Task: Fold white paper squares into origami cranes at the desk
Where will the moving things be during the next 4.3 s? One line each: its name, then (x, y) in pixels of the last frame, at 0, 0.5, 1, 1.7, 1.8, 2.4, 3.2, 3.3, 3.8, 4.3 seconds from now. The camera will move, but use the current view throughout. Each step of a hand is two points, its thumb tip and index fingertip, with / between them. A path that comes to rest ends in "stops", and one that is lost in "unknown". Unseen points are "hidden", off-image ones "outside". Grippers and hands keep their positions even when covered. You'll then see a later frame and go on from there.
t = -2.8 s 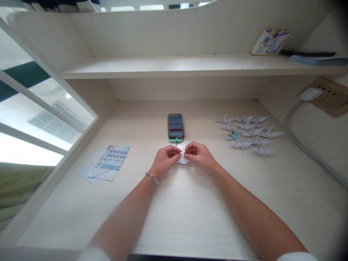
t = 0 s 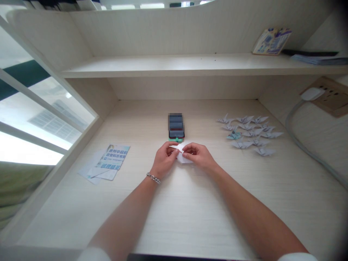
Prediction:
left hand: (179, 151)/(178, 145) (181, 151)/(180, 151) (182, 152)/(182, 148) (181, 153)/(180, 147) (180, 153)/(180, 148) (182, 154)/(181, 151) (182, 155)/(181, 153) stops

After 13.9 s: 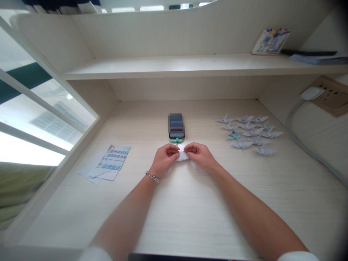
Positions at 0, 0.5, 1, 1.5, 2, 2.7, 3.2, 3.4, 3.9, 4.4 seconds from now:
right hand: (188, 155)/(184, 150) (185, 155)/(183, 151) (186, 155)/(185, 151) (184, 153)/(185, 147) (184, 155)/(185, 142) (184, 151)/(187, 140) (187, 154)/(184, 146) (192, 142)/(187, 144) (185, 152)/(184, 152) (184, 155)/(182, 153)

